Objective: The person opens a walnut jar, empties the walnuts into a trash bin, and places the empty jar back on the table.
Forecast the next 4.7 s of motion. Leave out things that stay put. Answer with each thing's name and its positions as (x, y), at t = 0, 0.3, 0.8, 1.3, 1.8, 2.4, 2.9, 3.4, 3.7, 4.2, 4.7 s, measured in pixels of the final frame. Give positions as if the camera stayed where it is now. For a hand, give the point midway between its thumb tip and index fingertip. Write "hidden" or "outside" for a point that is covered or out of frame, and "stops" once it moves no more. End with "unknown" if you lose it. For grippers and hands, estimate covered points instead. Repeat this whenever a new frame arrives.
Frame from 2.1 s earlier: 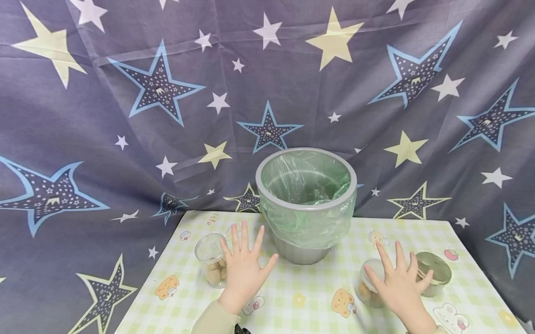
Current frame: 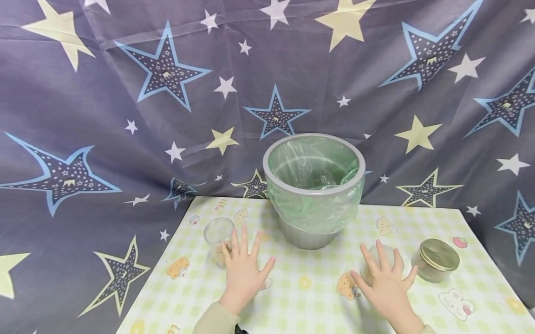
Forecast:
clear plastic jar: (221, 242) (221, 242) (221, 242) (221, 242) (224, 243) (227, 245) (242, 250) (255, 251) (269, 256) (290, 266) (301, 272)
clear round jar lid: (219, 230) (219, 230) (219, 230) (219, 230) (220, 231) (225, 232) (239, 237) (256, 241) (273, 248) (294, 261) (310, 271)
bunch of brown walnuts: (221, 254) (221, 254) (221, 254) (221, 254) (227, 254) (230, 255) (243, 259) (254, 258) (267, 262) (284, 275) (291, 274)
right hand: (347, 256) (339, 261) (327, 272) (322, 279) (319, 276) (314, 271) (311, 263) (313, 256) (310, 255) (299, 257) (299, 262)

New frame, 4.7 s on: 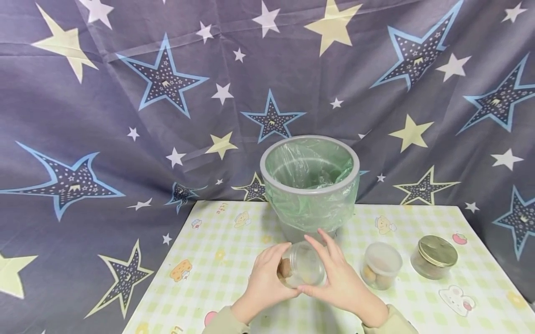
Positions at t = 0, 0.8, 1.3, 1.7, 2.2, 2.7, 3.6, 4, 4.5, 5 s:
clear plastic jar: (294, 266) (296, 273) (294, 273) (294, 275) (294, 276) (296, 274) (298, 279) stops
clear round jar lid: (303, 265) (311, 273) (315, 273) (314, 275) (315, 275) (319, 274) (320, 275) stops
bunch of brown walnuts: (284, 269) (287, 274) (285, 275) (283, 279) (283, 280) (286, 278) (288, 283) stops
left hand: (290, 265) (292, 273) (284, 275) (283, 277) (283, 276) (286, 275) (287, 280) stops
right hand: (294, 258) (294, 270) (298, 270) (297, 272) (297, 273) (301, 273) (302, 262) (301, 272) (301, 277) (299, 266)

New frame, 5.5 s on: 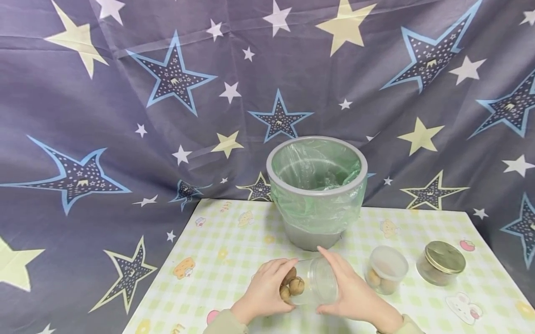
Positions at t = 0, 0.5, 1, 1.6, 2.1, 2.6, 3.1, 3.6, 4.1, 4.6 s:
clear plastic jar: (303, 281) (305, 282) (305, 283) (305, 285) (300, 277) (290, 269) (276, 261) stops
clear round jar lid: (324, 279) (327, 281) (327, 283) (328, 283) (335, 277) (339, 278) (338, 287) (335, 294) stops
bunch of brown walnuts: (292, 285) (294, 285) (292, 286) (293, 287) (289, 283) (277, 277) (265, 270) stops
left hand: (290, 282) (293, 284) (292, 283) (292, 285) (288, 279) (276, 272) (263, 265) stops
right hand: (309, 273) (310, 267) (307, 276) (309, 274) (316, 272) (328, 276) (329, 289) stops

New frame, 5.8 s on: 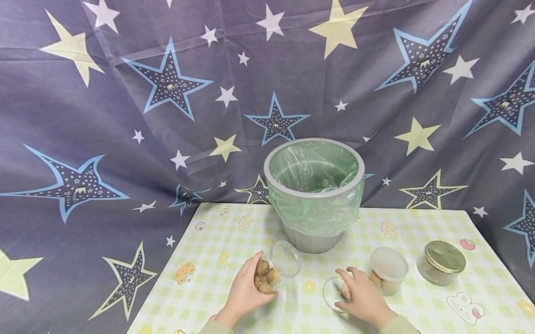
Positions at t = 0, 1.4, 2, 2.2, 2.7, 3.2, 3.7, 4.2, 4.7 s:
clear plastic jar: (278, 267) (275, 267) (273, 268) (273, 268) (273, 267) (268, 262) (260, 243) (256, 214) (261, 193)
bunch of brown walnuts: (267, 276) (264, 277) (261, 278) (261, 278) (261, 276) (257, 272) (247, 253) (243, 225) (250, 204)
left hand: (263, 271) (260, 272) (259, 272) (258, 272) (259, 271) (255, 266) (245, 247) (241, 219) (247, 198)
right hand: (327, 286) (366, 212) (357, 175) (352, 174) (346, 176) (343, 178) stops

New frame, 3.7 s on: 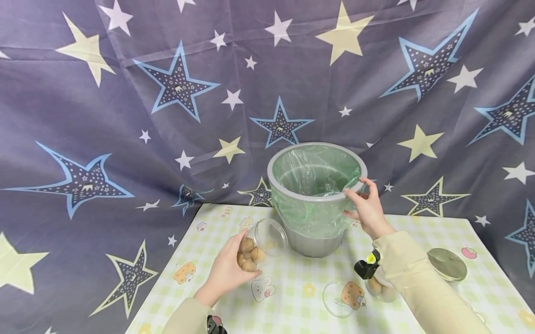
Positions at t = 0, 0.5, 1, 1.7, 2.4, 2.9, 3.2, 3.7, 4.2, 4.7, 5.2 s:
clear plastic jar: (262, 245) (259, 216) (265, 195) (274, 180) (278, 174) (281, 172) (281, 172) (284, 171) (287, 170) (283, 168) (281, 168)
bunch of brown walnuts: (250, 254) (247, 226) (254, 205) (260, 189) (265, 183) (279, 180) (285, 179) (283, 177) (283, 176) (298, 183) hidden
left hand: (248, 249) (244, 221) (251, 200) (256, 183) (261, 173) (265, 172) (266, 171) (268, 170) (267, 164) (264, 165) (263, 166)

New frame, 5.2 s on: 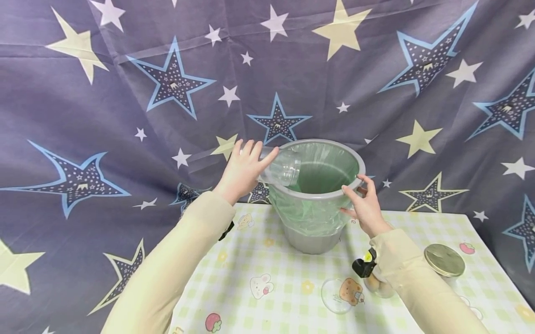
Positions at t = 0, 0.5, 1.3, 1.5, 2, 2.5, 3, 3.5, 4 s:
clear plastic jar: (278, 166) (272, 166) (257, 172) (254, 175) (249, 194) (252, 216) (255, 232) (252, 239) (254, 241)
left hand: (260, 164) (255, 168) (243, 177) (241, 181) (239, 200) (240, 222) (244, 235) stops

